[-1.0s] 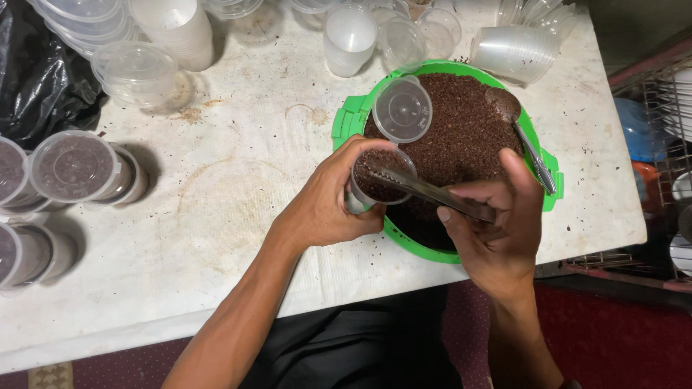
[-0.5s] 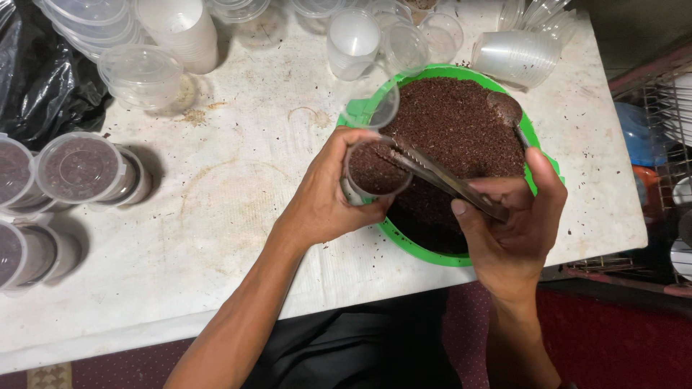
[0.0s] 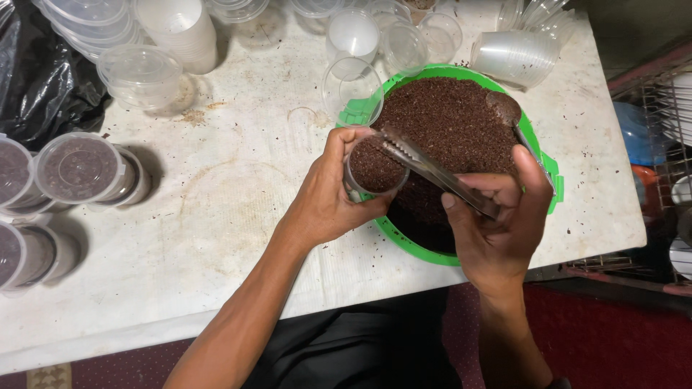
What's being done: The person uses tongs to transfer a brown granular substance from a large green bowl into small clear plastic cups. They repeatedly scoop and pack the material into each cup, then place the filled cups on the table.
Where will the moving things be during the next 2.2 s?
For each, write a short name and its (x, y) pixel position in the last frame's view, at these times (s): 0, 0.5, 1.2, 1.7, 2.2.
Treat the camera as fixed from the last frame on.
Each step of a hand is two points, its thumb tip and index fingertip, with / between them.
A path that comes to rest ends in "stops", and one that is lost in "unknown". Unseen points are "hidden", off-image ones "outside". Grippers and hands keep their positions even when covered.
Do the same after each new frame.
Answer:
metal tongs: (439, 176) (425, 181) (435, 176) (426, 185) (422, 193)
clear round plastic lid: (353, 92) (353, 94) (349, 91) (351, 94) (326, 95)
right hand: (449, 198)/(518, 153) (435, 201)/(496, 155) (446, 196)/(511, 150) (438, 204)/(507, 155) (432, 211)/(495, 159)

